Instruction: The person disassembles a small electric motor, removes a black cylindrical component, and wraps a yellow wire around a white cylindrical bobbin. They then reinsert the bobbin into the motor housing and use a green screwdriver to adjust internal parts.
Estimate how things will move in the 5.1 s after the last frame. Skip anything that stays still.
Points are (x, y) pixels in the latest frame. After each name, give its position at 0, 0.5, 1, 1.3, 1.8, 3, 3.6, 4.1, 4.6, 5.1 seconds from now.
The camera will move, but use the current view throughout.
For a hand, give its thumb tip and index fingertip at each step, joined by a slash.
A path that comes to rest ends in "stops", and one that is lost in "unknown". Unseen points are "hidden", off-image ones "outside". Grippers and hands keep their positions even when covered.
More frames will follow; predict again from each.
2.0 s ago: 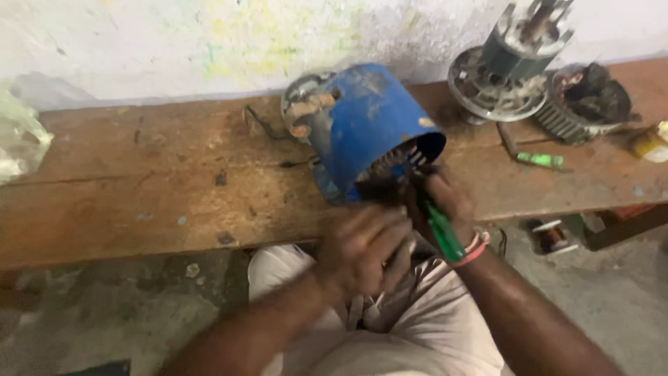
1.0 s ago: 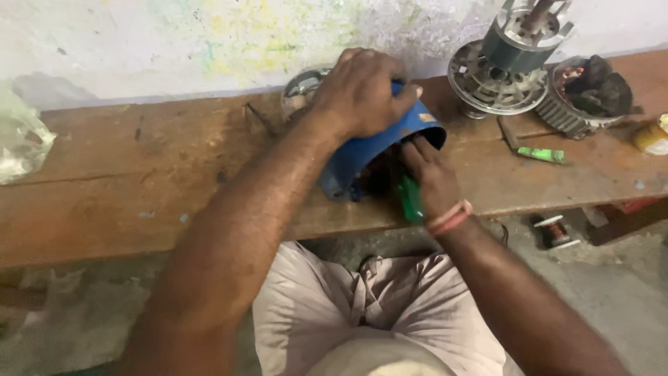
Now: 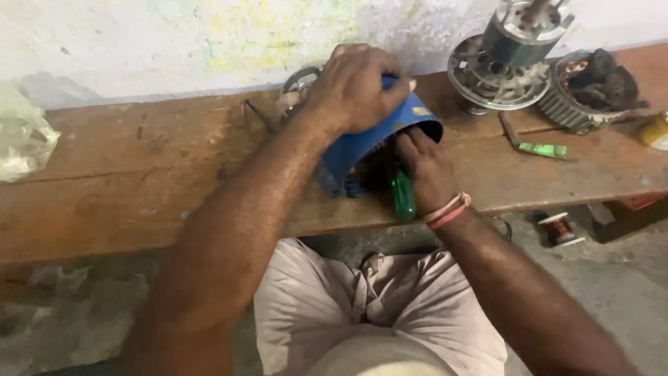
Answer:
green-handled screwdriver: (401, 183) (413, 189) (412, 191) (398, 182) (415, 201) (455, 209) (426, 167) (423, 179) (431, 178) (422, 181)
right hand: (401, 164)/(399, 147) (404, 162)/(403, 154) (403, 165)/(402, 153) (395, 159)/(387, 132) (406, 170)/(402, 148) (421, 171)/(422, 164) (385, 159)/(387, 160) (379, 162)/(379, 163) (389, 163)/(384, 168) (386, 164)/(381, 165)

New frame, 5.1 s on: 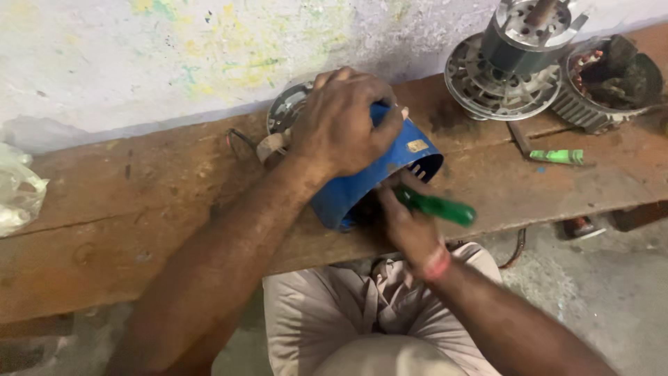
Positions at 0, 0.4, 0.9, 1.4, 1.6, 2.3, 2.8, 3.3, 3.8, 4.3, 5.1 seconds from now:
green-handled screwdriver: (421, 202) (445, 204) (428, 197) (419, 190) (432, 191) (416, 176) (414, 179) (436, 196) (432, 192) (426, 195) (515, 236)
left hand: (394, 111)/(387, 101) (392, 111)/(388, 102) (397, 111)/(388, 101) (398, 114)/(390, 103) (398, 114)/(389, 104) (401, 112)/(394, 101) (398, 113)/(390, 103) (399, 110)/(391, 96) (397, 111)/(393, 103) (399, 110)/(393, 100) (419, 178)/(409, 136)
right hand: (381, 185)/(376, 186) (402, 189)/(395, 192) (387, 187)/(376, 188) (382, 181)/(373, 184) (385, 183)/(381, 180) (379, 171)/(367, 178) (377, 170)/(368, 177) (391, 183)/(382, 187) (387, 179)/(381, 185) (386, 177)/(378, 185) (484, 187)/(488, 180)

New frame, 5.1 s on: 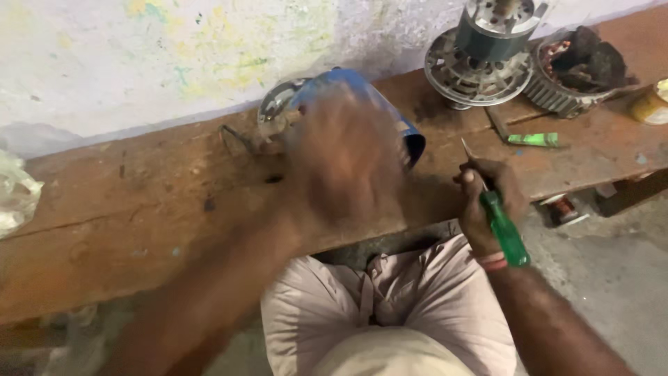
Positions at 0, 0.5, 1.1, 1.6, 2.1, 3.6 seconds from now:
left hand: (400, 158)/(388, 119) (424, 199)/(385, 157) (432, 193)/(394, 147) (438, 185)/(414, 150) (441, 184)/(434, 164) (415, 155)/(391, 123)

